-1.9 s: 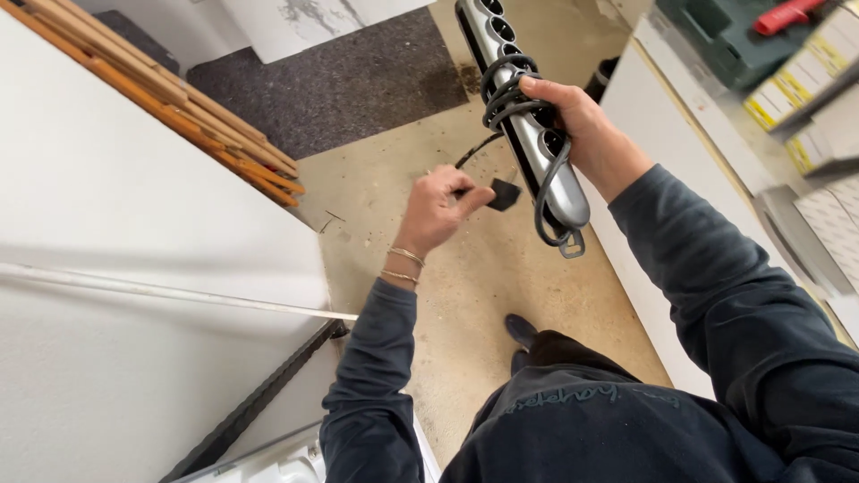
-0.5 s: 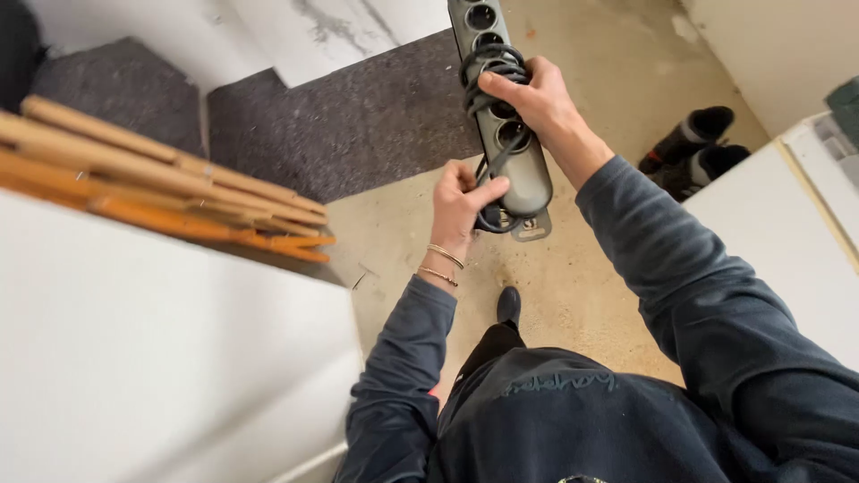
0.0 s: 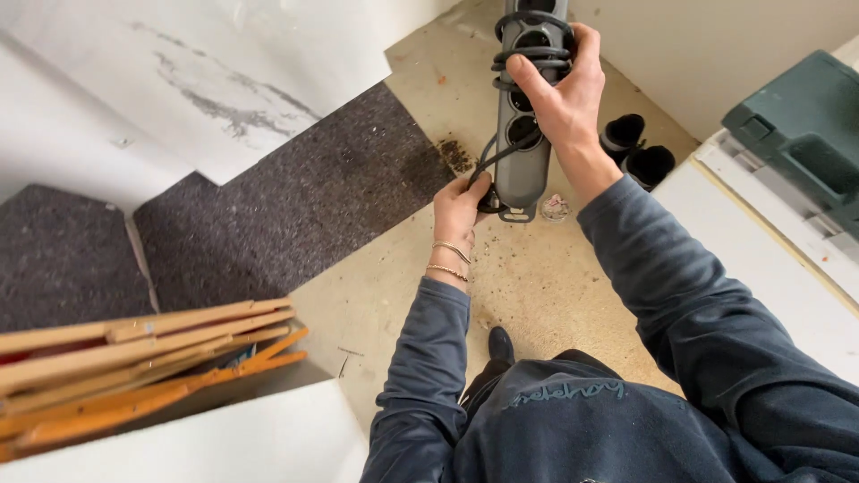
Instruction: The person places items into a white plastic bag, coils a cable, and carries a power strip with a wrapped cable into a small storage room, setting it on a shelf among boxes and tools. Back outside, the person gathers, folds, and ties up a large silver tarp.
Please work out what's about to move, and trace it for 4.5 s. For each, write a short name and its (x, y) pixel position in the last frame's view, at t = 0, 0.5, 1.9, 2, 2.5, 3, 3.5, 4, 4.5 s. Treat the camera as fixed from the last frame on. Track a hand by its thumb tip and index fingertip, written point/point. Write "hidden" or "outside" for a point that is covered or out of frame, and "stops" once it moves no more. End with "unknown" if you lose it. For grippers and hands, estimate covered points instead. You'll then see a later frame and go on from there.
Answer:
grey power strip with wrapped black cable: (532, 87) (594, 95) (572, 94) (574, 92) (607, 95) (622, 117) (662, 193) (688, 269) (689, 274)
left hand: (490, 176)/(487, 181) (534, 176)/(529, 166) (538, 195)/(529, 186) (541, 198)/(535, 183) (548, 181)/(540, 177) (575, 199)/(561, 192) (633, 277)/(624, 276) (652, 302)/(638, 270) (623, 311)/(608, 287)
right hand: (514, 64)/(559, 35) (611, 60)/(616, 71) (551, 126)/(594, 81) (555, 127)/(598, 71) (568, 123)/(633, 86) (588, 142)/(634, 114) (636, 235)/(692, 197) (698, 315)/(720, 262) (689, 318)/(730, 269)

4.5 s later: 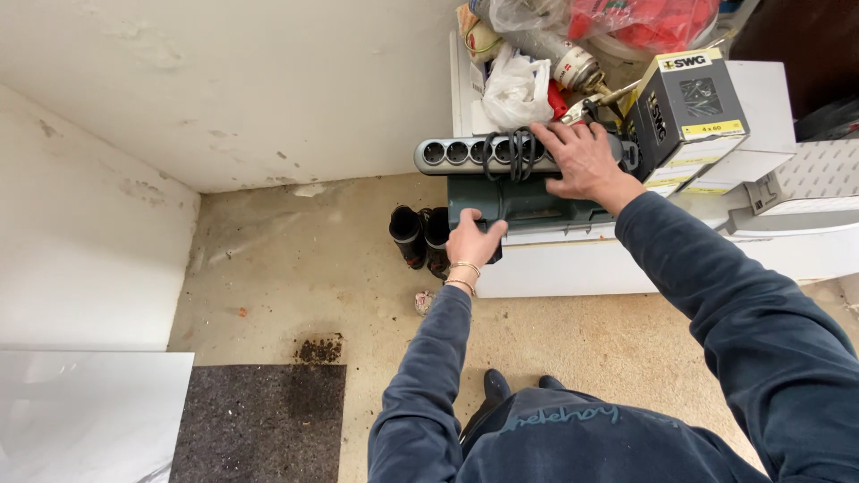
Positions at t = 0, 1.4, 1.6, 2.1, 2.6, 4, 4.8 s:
grey power strip with wrapped black cable: (517, 153) (518, 206) (525, 208) (528, 209) (523, 192) (521, 189) (492, 174)
left hand: (507, 224)/(484, 214) (510, 192)/(489, 176) (501, 191)/(492, 187) (514, 224)/(516, 202) (524, 208)/(526, 180) (509, 208)/(498, 161) (505, 193)/(486, 138)
right hand: (549, 181)/(534, 123) (521, 213)/(533, 201) (510, 216)/(539, 209) (529, 209)/(539, 211) (537, 201)/(547, 198) (500, 217)/(511, 195) (533, 221)/(559, 187)

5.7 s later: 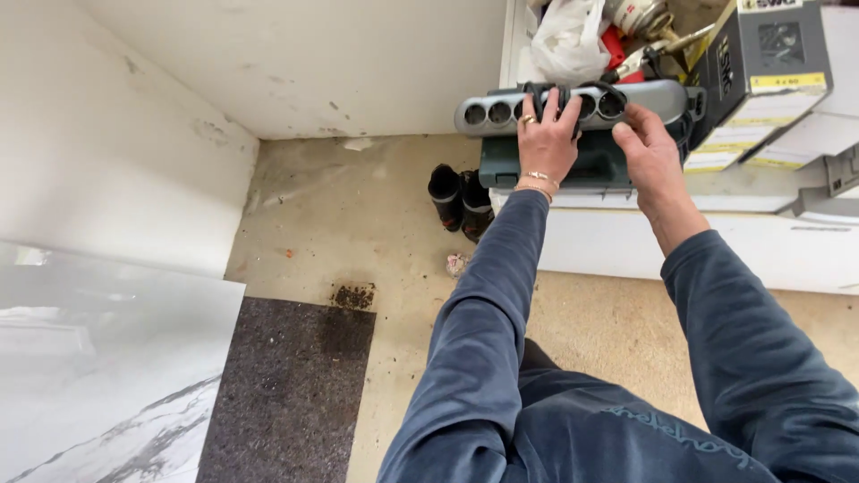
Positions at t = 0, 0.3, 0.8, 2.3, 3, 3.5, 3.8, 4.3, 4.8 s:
grey power strip with wrapped black cable: (574, 109) (568, 117) (556, 112) hidden hidden hidden hidden hidden hidden
left hand: (573, 137)/(575, 99) (576, 139)/(574, 110) (567, 154)/(563, 96) outside outside outside outside outside outside
right hand: (616, 127)/(626, 107) (601, 141)/(619, 115) (609, 153)/(626, 120) outside outside outside outside outside outside

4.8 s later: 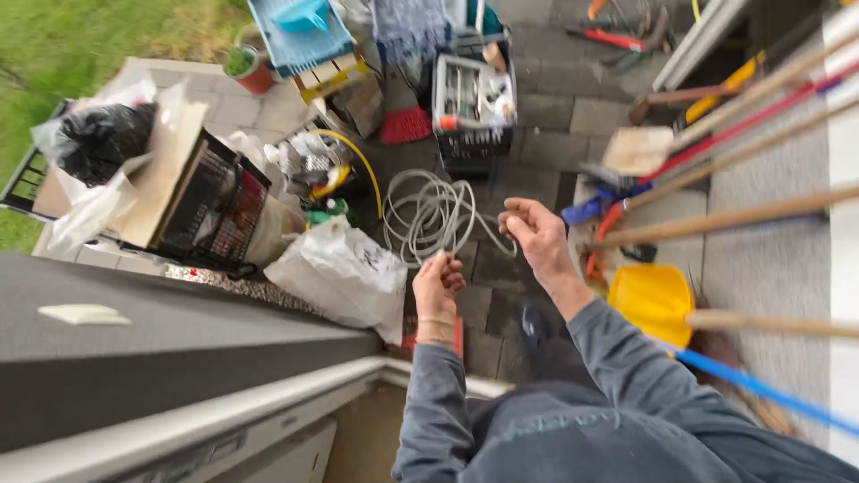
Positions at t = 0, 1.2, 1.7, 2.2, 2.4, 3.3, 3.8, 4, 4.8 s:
dark blue plastic crate: (409, 24) (409, 24) (409, 24) (409, 24) (442, 20) outside outside outside outside
left hand: (446, 255)/(451, 258) (494, 59)/(493, 65) (454, 107)/(453, 112) (480, 72)/(483, 75) (485, 67)/(489, 70) (500, 39)/(506, 41) (496, 32)/(501, 35) (493, 37)/(496, 40) (477, 29)/(479, 33)
right hand: (514, 221)/(510, 207) (526, 9)/outside (496, 37)/(490, 32) (481, 70)/(472, 61) (475, 64)/(475, 62) outside outside outside outside

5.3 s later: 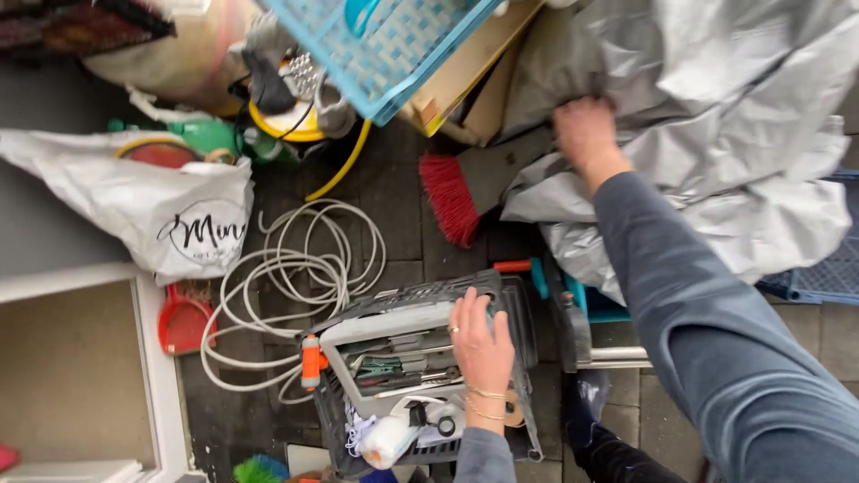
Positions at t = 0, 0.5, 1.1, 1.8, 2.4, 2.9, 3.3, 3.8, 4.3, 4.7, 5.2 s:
grey broom head with red bristles: (489, 177) (477, 191) (373, 386) (366, 373) stops
large silver tarp: (698, 141) (698, 141) (698, 141) (698, 141) (629, 124) (617, 161) (617, 181) (628, 266) outside hidden (825, 394)
left hand: (494, 315)/(485, 300) (502, 340)/(493, 325) (448, 394)/(426, 375) (503, 320)/(492, 304) (595, 171)/(515, 141) (624, 251)/(620, 239) (691, 312)/(647, 307) (560, 223)/(553, 214) (699, 89)/(725, 47) unknown
right hand: (561, 125)/(559, 125) (596, 171)/(601, 178) (538, 347)/(544, 327) (591, 81)/(698, 41) (567, 259)/(573, 262) (736, 128)/(783, 126) (710, 190)/(733, 184) (705, 352)/(714, 316) outside unknown

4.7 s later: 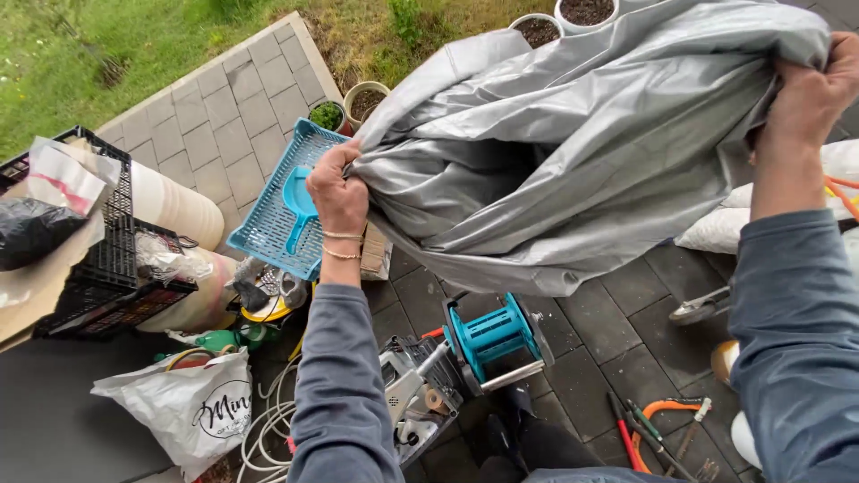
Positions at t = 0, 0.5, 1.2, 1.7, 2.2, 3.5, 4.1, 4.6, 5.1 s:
large silver tarp: (570, 154) (522, 263) (520, 309) (536, 311) (653, 215) (651, 257) (756, 235) (700, 265) (643, 286)
left hand: (346, 176)/(360, 158) (439, 301)/(432, 308) (584, 344)/(579, 338) (585, 341)/(570, 333) (507, 215)/(493, 213) (615, 297)/(595, 244) (613, 251)/(603, 222) (719, 354)/(706, 348) (661, 414)/(644, 390)
right hand: (766, 61)/(798, 56) (603, 303)/(601, 281) (612, 277)/(625, 274) (623, 214)/(613, 201) outside (852, 178)/(856, 168) unknown

